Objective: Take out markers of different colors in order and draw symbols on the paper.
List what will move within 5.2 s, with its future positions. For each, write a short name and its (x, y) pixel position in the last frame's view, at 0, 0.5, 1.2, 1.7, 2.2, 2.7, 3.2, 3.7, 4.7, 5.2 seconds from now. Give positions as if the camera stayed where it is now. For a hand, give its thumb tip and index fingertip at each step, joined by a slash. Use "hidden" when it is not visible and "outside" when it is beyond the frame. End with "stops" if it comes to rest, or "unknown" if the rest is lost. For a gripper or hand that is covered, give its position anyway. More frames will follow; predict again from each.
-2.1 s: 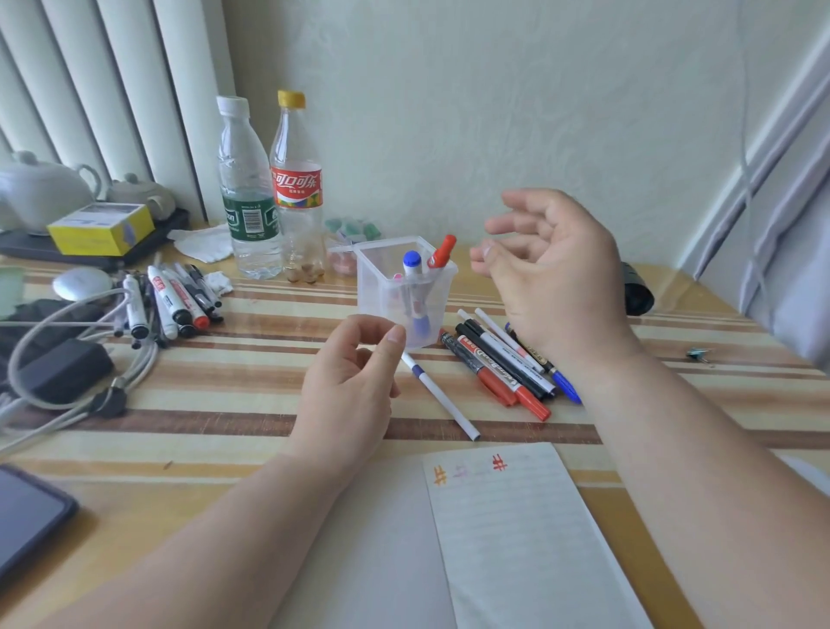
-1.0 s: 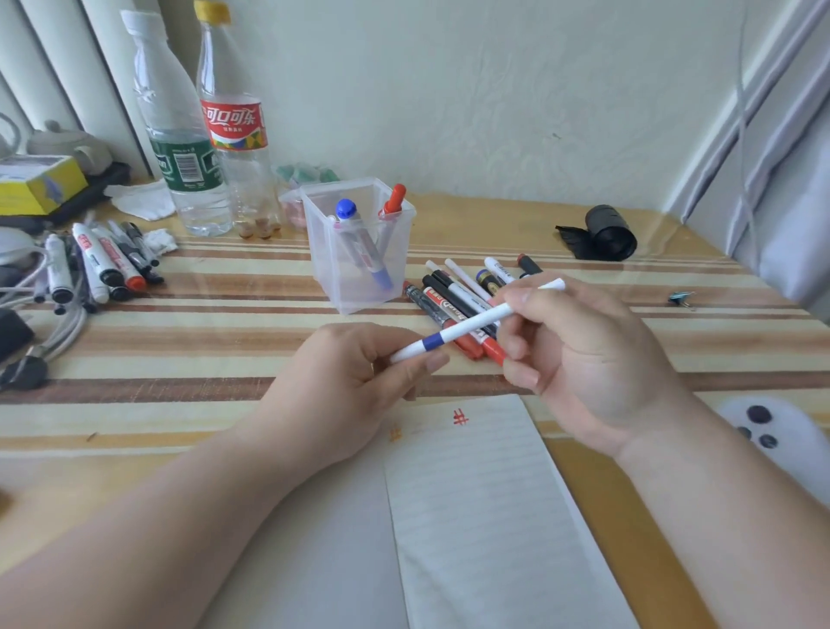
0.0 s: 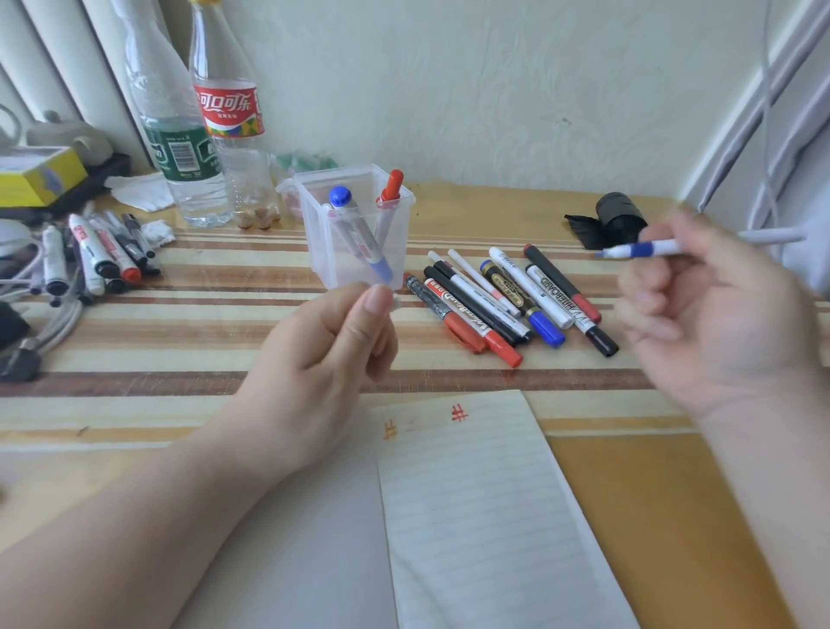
thin white marker with blue band: (700, 244) (544, 345) (538, 345) (541, 345) (541, 343) (556, 321) (560, 313) (527, 330) (481, 301) (489, 295)
left hand: (380, 285)/(377, 355) (405, 312)/(395, 367) (411, 318)/(402, 364) (412, 320)/(399, 364) (419, 317)/(401, 361) (436, 354)/(437, 365) (437, 362)/(447, 368) (447, 360)/(457, 358) (406, 300)/(395, 345) (410, 291)/(392, 353)
right hand: (662, 217)/(648, 239) (509, 389)/(502, 391) (508, 382)/(509, 389) (500, 383)/(509, 389) (495, 379)/(501, 389) (509, 350)/(520, 346) (533, 322)/(528, 326) (501, 335)/(501, 342) (548, 272)/(517, 284) (562, 252)/(532, 269)

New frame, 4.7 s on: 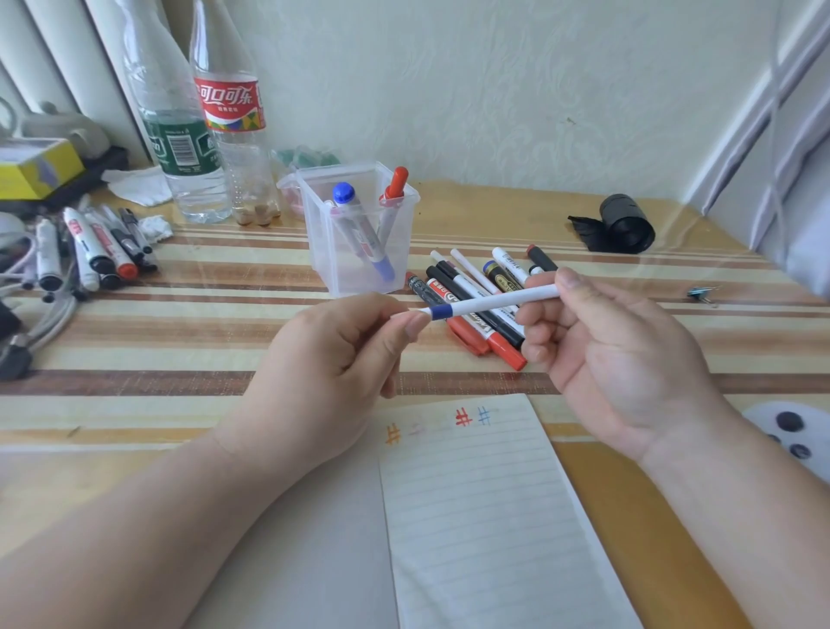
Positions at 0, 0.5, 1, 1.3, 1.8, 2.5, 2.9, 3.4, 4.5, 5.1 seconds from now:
thin white marker with blue band: (486, 302) (495, 296) (450, 147) (417, 150) (347, 229) stops
white marker with red cap: (477, 324) (477, 324) (477, 324) (477, 324) (477, 324) (528, 290) (536, 328) (513, 336) (559, 338) (552, 347)
open lined notebook: (388, 521) (388, 521) (388, 521) (388, 521) (388, 521) (368, 519) (349, 529) (356, 525) stops
left hand: (411, 300)/(399, 346) (416, 291)/(395, 354) (362, 271)/(369, 342) (367, 273)/(362, 342) (378, 284)/(361, 346) (386, 344)/(346, 373) (391, 332)/(367, 352) (468, 362)/(423, 380) (424, 330)/(430, 336) (404, 319)/(409, 332)
right hand: (556, 273)/(525, 285) (571, 253)/(540, 270) (508, 143)/(499, 132) (432, 129)/(438, 110) (502, 284)/(504, 278) (550, 331)/(528, 319) (486, 324)/(474, 358) (485, 283)/(474, 354) (511, 367)/(498, 365) (503, 387)/(495, 384)

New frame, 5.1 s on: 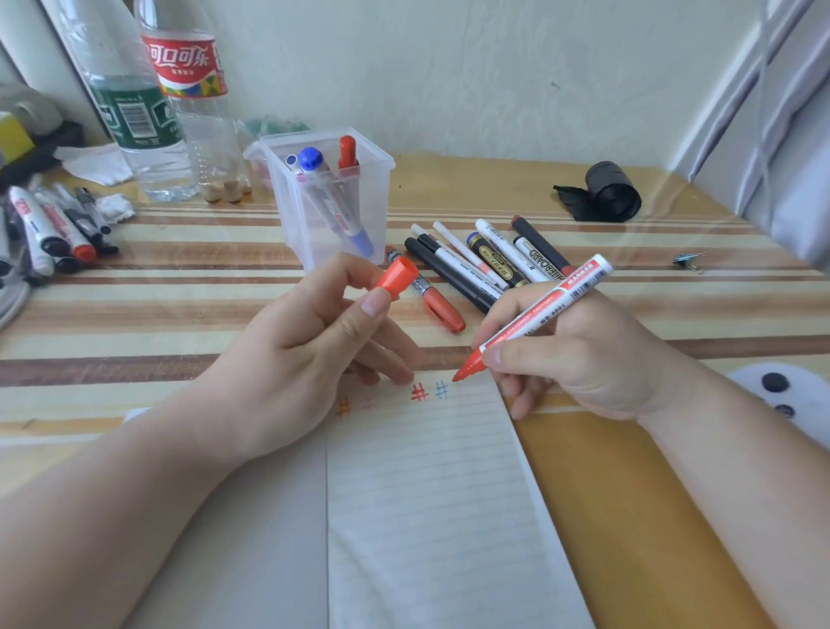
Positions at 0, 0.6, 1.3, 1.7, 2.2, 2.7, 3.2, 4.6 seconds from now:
white marker with red cap: (536, 315) (528, 313) (532, 312) (532, 314) (533, 307) (541, 293) (557, 276) (455, 314)
left hand: (378, 290)/(386, 305) (386, 300)/(391, 312) (395, 296)/(393, 314) (394, 298)/(397, 311) (397, 303)/(399, 314) (416, 334)/(406, 323) (411, 332)/(407, 321) (366, 281)/(389, 319)
right hand: (486, 358)/(477, 356) (481, 354)/(485, 361) (488, 354)/(493, 361) (476, 355)/(484, 361) (479, 351)/(486, 357) (489, 329)/(495, 328) (506, 293)/(500, 294) (459, 299)/(512, 356)

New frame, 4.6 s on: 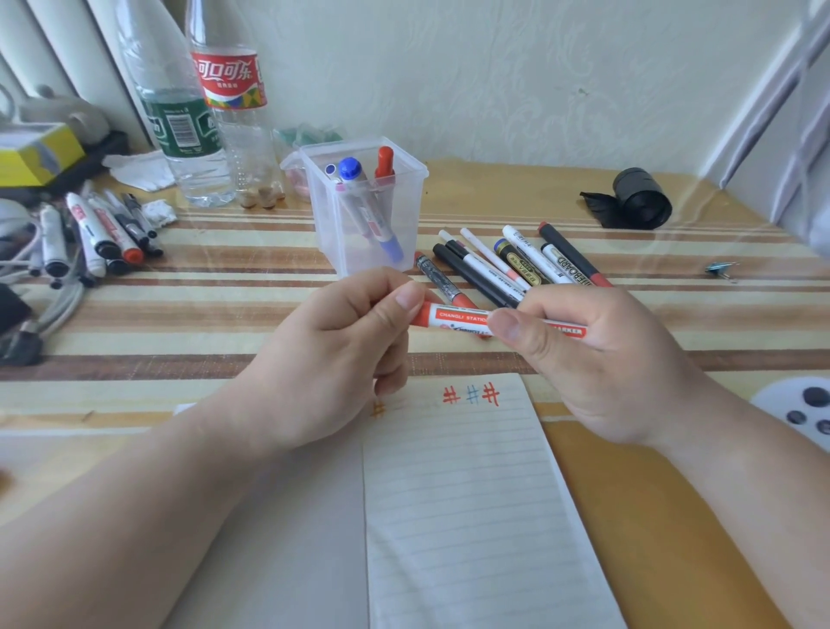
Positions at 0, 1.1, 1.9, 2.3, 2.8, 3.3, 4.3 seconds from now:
white marker with red cap: (490, 322) (480, 203) (403, 194) stops
dark gray marker with red cap: (449, 288) (449, 288) (449, 288) (441, 285) (532, 294) (555, 278) (583, 317)
left hand: (405, 288)/(425, 325) (321, 231)/(317, 214) (337, 251)/(311, 303) (374, 275)/(341, 326) (450, 318)/(437, 313) (411, 268)/(390, 341) (449, 323)/(424, 326)
right hand: (497, 307)/(547, 364) (513, 163)/(515, 163) (446, 186)/(456, 186) (454, 302)/(480, 320) (481, 324)/(476, 316) (523, 270)/(522, 287) (538, 355)/(531, 363)

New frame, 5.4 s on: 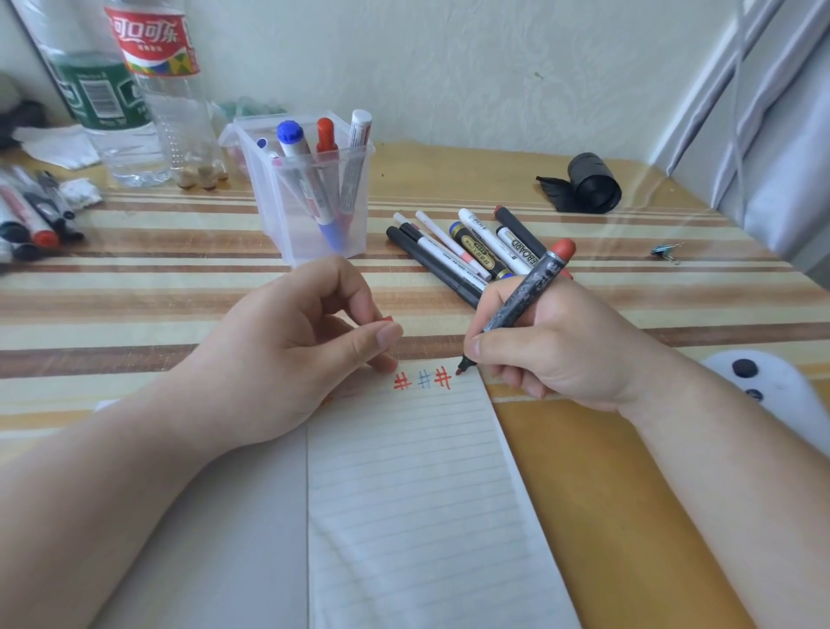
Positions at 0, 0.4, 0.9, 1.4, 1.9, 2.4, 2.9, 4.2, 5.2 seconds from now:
dark gray marker with red cap: (519, 302) (517, 297) (521, 305) (524, 301) (535, 283) (510, 279) (457, 304) (406, 340) (401, 20)
left hand: (398, 323)/(365, 323) (402, 330)/(365, 328) (401, 333)/(366, 330) (403, 333)/(368, 332) (407, 348)/(383, 306) (407, 338)/(407, 316) (410, 335)/(423, 305) (354, 239)/(338, 339) (235, 207)/(321, 310)
right hand: (469, 349)/(479, 356) (477, 345)/(488, 350) (465, 348)/(476, 353) (471, 342)/(481, 348) (477, 320)/(486, 308) (504, 281)/(494, 280) (454, 315)/(446, 300) (414, 290)/(477, 369) outside

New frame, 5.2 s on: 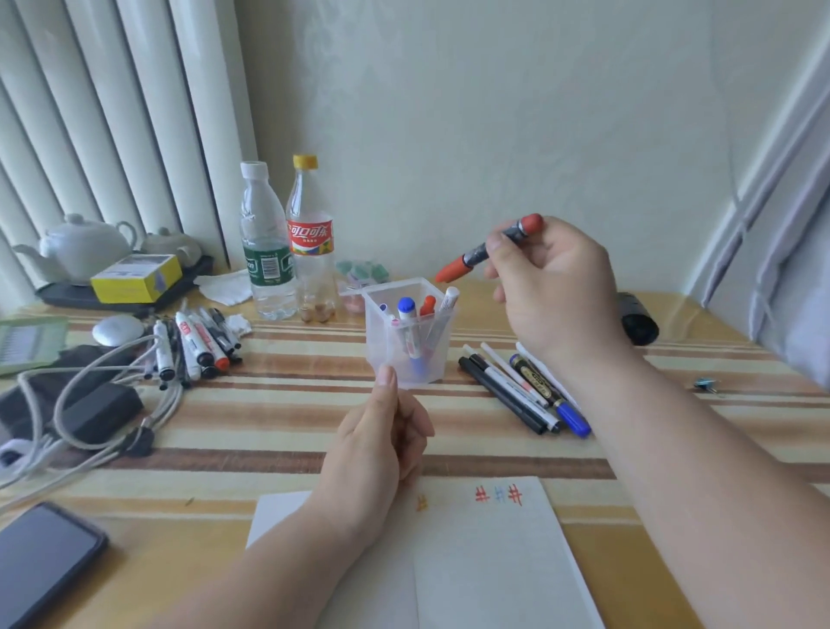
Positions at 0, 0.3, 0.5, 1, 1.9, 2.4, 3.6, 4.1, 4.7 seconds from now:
dark gray marker with red cap: (488, 249) (424, 307) stops
all-black marker: (502, 396) (502, 396) (502, 396) (502, 393) (518, 420) (588, 385) (481, 463) (476, 463) (474, 465)
left hand: (384, 366)/(427, 435) (386, 360)/(416, 423) (386, 364)/(402, 418) (420, 381)/(417, 431) (471, 442)/(451, 465) (404, 384)/(381, 443) (396, 375)/(388, 424) (422, 389)/(404, 441) (427, 388)/(409, 442)
right hand: (499, 231)/(494, 248) (482, 267)/(487, 248) (509, 355)/(509, 346) (524, 414)/(519, 393) (512, 357)/(486, 425) (566, 329)/(553, 399) (439, 498)/(440, 507) (430, 505)/(447, 503) (431, 500)/(447, 503)

